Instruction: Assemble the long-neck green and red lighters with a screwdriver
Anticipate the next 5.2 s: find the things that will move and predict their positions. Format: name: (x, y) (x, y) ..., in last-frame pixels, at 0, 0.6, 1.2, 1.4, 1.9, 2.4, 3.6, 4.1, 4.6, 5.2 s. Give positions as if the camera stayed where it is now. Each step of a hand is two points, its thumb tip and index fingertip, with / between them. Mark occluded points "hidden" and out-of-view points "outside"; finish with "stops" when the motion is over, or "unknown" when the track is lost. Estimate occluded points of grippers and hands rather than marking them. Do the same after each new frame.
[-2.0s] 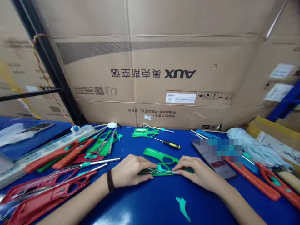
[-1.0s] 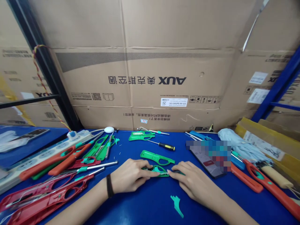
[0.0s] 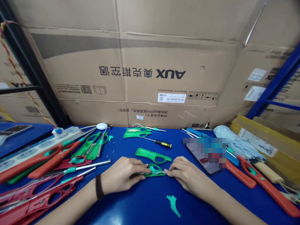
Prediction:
left hand: (144, 176)/(153, 174) (143, 175)/(150, 173) (150, 181)/(159, 176) (152, 181)/(161, 176) (149, 179)/(161, 177) (149, 178)/(162, 176) (147, 174)/(155, 169) (144, 174)/(156, 173) stops
right hand: (169, 173)/(166, 178) (165, 155)/(160, 151) (167, 171)/(166, 169) (167, 171)/(166, 171) (174, 143)/(177, 143) (168, 164)/(169, 163) (165, 171)/(163, 174) (168, 180)/(159, 174) (168, 179)/(158, 173) (170, 172)/(159, 167)

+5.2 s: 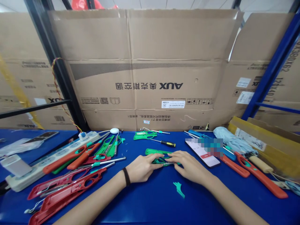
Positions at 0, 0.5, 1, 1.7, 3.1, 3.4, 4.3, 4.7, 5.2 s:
green lighter body with long metal neck: (163, 162) (161, 163) (164, 165) (163, 166) (161, 167) (157, 168) stops
green lighter cover half: (158, 153) (158, 153) (158, 153) (158, 153) (158, 153) (159, 153) (157, 156) (156, 158) (157, 148)
left hand: (154, 168)/(166, 166) (155, 169)/(166, 167) (153, 169)/(165, 168) (154, 170)/(165, 169) (157, 171)/(160, 168) (149, 156)/(154, 149) (147, 158)/(147, 151) (152, 167)/(153, 155) (153, 178)/(155, 162)
right hand: (175, 164)/(166, 161) (175, 169)/(163, 165) (173, 166)/(170, 166) (174, 167)/(170, 169) (171, 169)/(166, 167) (173, 160)/(169, 153) (169, 162)/(165, 158) (167, 159)/(166, 161) (165, 153)/(165, 153)

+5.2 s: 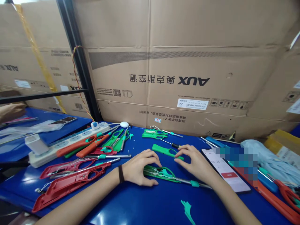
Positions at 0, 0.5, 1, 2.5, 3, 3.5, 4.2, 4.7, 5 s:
green lighter body with long metal neck: (165, 175) (163, 174) (162, 175) (162, 175) (164, 175) (165, 175) (170, 176) (172, 175) (165, 174)
left hand: (158, 187)/(163, 168) (154, 180)/(161, 168) (155, 180)/(161, 169) (157, 183)/(165, 173) (161, 180)/(166, 174) (161, 179)/(165, 174) (163, 181)/(172, 179) (163, 182)/(173, 177) (157, 161)/(164, 157)
right hand: (175, 160)/(175, 159) (171, 174)/(172, 177) (172, 174)/(172, 178) (169, 175)/(170, 179) (172, 174)/(169, 175) (170, 178)/(169, 177) (177, 159)/(178, 161) (178, 162)/(176, 157) (176, 163)/(176, 161)

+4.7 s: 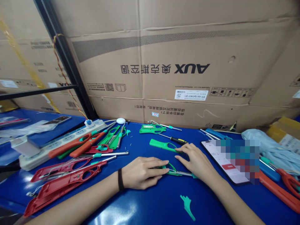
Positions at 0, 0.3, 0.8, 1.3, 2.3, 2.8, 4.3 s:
green lighter body with long metal neck: (170, 171) (163, 169) (163, 169) (163, 169) (160, 170) (159, 170) (163, 163)
green lighter cover half: (165, 146) (166, 152) (165, 154) (164, 154) (158, 165) (158, 166) (161, 160)
left hand: (161, 178)/(172, 173) (154, 157)/(162, 152) (153, 154)/(155, 143) (152, 155)/(155, 147) (147, 171)/(148, 161) (145, 172)/(148, 161) (154, 167)/(153, 156)
right hand: (177, 156)/(175, 151) (175, 157)/(175, 156) (176, 156)/(177, 157) (174, 158)/(173, 160) (170, 171)/(169, 171) (170, 174)/(167, 167) (169, 166)/(167, 162)

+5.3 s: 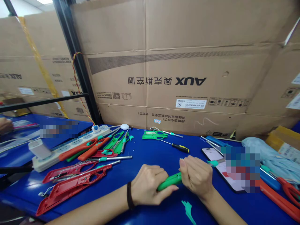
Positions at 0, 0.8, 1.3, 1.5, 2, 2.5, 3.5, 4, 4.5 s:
green lighter body with long metal neck: (176, 179) (193, 168) (190, 155) (191, 157) (189, 174) (186, 178) (195, 174) (194, 168) (195, 170)
green lighter cover half: (173, 178) (190, 170) (188, 157) (188, 160) (186, 185) (184, 189) (190, 180) (189, 174) (191, 177)
left hand: (175, 186)/(163, 186) (193, 185)/(179, 187) (184, 170)/(178, 171) (184, 173)/(180, 176) (187, 143)/(186, 142) (200, 151)/(196, 150) (202, 169)/(197, 184) (202, 160)/(188, 169) (202, 164)/(189, 168)
right hand: (181, 160)/(181, 173) (247, 157)/(227, 167) (195, 136)/(194, 145) (194, 140)/(195, 149) (184, 139)/(189, 158) (184, 136)/(185, 159) (199, 143)/(208, 155) (197, 144)/(205, 155) (197, 142)/(205, 158)

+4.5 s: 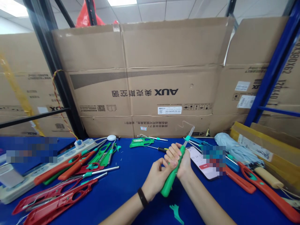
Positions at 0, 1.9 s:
green lighter body with long metal neck: (175, 167) (170, 176)
green lighter cover half: (171, 174) (166, 184)
left hand: (177, 161)/(170, 167) (178, 114)/(184, 125)
right hand: (175, 142)/(181, 156) (164, 145)/(171, 159)

